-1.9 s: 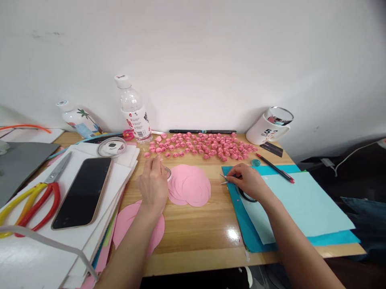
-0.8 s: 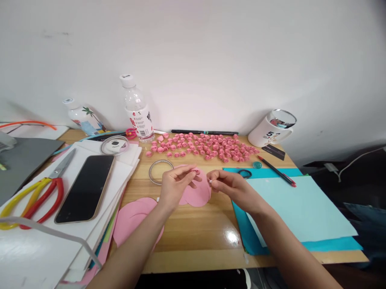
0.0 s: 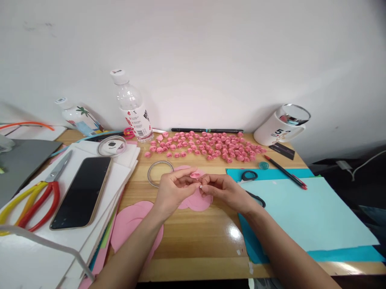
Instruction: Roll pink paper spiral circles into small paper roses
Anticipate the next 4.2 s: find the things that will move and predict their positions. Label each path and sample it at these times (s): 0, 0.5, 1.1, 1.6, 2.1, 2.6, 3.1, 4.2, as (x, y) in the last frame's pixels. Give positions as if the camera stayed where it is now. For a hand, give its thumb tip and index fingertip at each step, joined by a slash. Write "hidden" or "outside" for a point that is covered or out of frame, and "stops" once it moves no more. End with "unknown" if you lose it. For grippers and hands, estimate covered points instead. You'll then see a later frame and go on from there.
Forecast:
small white piece of double-sided tape: (201, 186) (203, 187) (198, 184) (198, 182) (203, 181) (204, 175) (202, 179) hidden
left hand: (201, 185)/(198, 169) (203, 185)/(198, 170) (198, 181)/(193, 166) (196, 180)/(190, 167) (198, 181)/(191, 167) (204, 183)/(203, 176) (203, 184)/(201, 175) (199, 179)/(197, 172)
right hand: (202, 188)/(205, 194) (204, 189)/(202, 196) (202, 183)/(203, 184) (204, 186)/(198, 184) (205, 181)/(206, 185) (211, 178)/(209, 179) (212, 182)/(206, 185) (205, 189)/(196, 181)

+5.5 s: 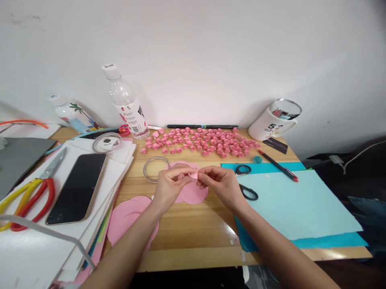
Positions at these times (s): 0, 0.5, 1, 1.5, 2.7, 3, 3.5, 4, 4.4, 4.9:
small white piece of double-sided tape: hidden hidden hidden hidden (205, 171) (204, 207) stops
left hand: (198, 178)/(198, 174) (196, 178)/(199, 176) (196, 180)/(199, 177) (196, 183)/(199, 179) (193, 177)/(191, 170) (188, 175)/(188, 166) (195, 178)/(194, 172) (197, 182)/(196, 175) (196, 180)/(194, 174) (198, 183)/(194, 175)
right hand: (199, 175)/(198, 177) (197, 179)/(197, 180) (197, 179)/(198, 181) (198, 182)/(199, 183) (204, 174)/(207, 176) (200, 181)/(199, 176) (202, 179)/(194, 179) (201, 176)/(198, 172) (199, 181)/(193, 176) (195, 181)/(189, 176)

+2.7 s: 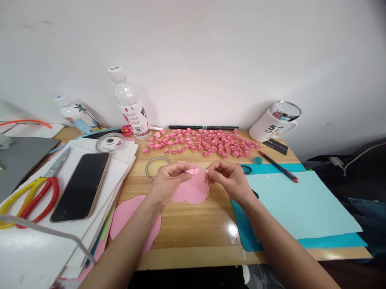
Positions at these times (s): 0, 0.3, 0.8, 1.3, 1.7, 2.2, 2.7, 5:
small white piece of double-sided tape: (206, 171) (205, 207) stops
left hand: (195, 177)/(193, 169) (190, 174)/(190, 165) (197, 177)/(196, 171) (199, 181)/(198, 175) (198, 179)/(196, 173) (200, 183)/(196, 175) (196, 176)/(194, 174) (193, 196)/(201, 176)
right hand: (206, 173)/(209, 175) (201, 181)/(201, 175) (203, 178)/(195, 178) (202, 176)/(199, 172) (201, 180)/(195, 176) (196, 181)/(191, 175) (196, 177)/(191, 168) unknown

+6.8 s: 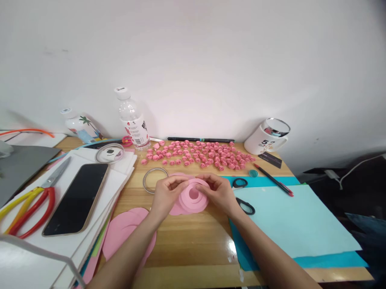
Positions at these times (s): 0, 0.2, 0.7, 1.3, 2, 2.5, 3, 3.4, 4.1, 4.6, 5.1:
pink spiral-cut paper circle: (194, 195) (192, 195) (188, 190) (189, 196) (190, 196) (191, 196) (191, 196) (191, 197) (187, 194) stops
left hand: (189, 183)/(189, 181) (187, 182)/(186, 177) (189, 183)/(190, 183) (193, 186)/(193, 189) (193, 186)/(194, 190) (194, 188)/(195, 190) (192, 186)/(195, 189) (192, 188)/(195, 190) (183, 180)/(185, 183) (181, 179)/(184, 181) (186, 182)/(188, 185)
right hand: (197, 187)/(197, 179) (195, 188)/(193, 182) (201, 181)/(198, 179) (196, 194)/(195, 187) (198, 185)/(192, 186) (197, 187)/(196, 189) (197, 185)/(193, 188) (195, 189)/(195, 189) (199, 177)/(189, 167) (194, 176)/(184, 165) (195, 177)/(190, 173)

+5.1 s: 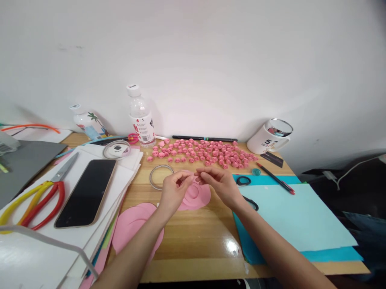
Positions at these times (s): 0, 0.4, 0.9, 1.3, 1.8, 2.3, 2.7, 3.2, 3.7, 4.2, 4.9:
left hand: (193, 178)/(195, 181) (198, 181)/(198, 183) (194, 180)/(193, 184) (194, 180)/(193, 184) (192, 179)/(191, 186) (187, 177)/(189, 172) (187, 178)/(189, 172) (186, 178)/(189, 172) (187, 178)/(189, 173) (185, 178)/(191, 176) (193, 180)/(196, 182)
right hand: (202, 173)/(196, 170) (203, 181)/(197, 178) (206, 174)/(197, 168) (197, 166)/(188, 162) (193, 160)/(190, 161) (194, 164)/(189, 164) (196, 166)/(192, 166) (197, 161)/(190, 163) (197, 158)/(191, 160) (194, 153)/(187, 155) (196, 184)/(196, 180)

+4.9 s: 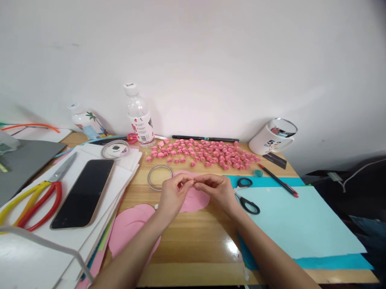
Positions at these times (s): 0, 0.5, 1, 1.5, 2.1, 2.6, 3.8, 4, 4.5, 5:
pink spiral-cut paper circle: (192, 193) (196, 192) (195, 191) (195, 191) (195, 193) (195, 194) (197, 196) (198, 196) (198, 198) (199, 201)
left hand: (192, 181)/(195, 184) (195, 183)/(199, 183) (196, 180)/(197, 183) (196, 181)/(198, 182) (195, 181)/(197, 185) (195, 182)/(197, 188) (198, 184)/(201, 190) (199, 184)/(202, 191) (200, 188)/(202, 195) (203, 192)/(206, 200)
right hand: (195, 186)/(195, 181) (199, 187)/(198, 179) (203, 180)/(202, 175) (202, 182)/(203, 176) (202, 183)/(202, 175) (202, 181)/(202, 175) (200, 187)/(203, 176) (201, 188)/(205, 179) (201, 194)/(210, 188) (201, 201)/(210, 192)

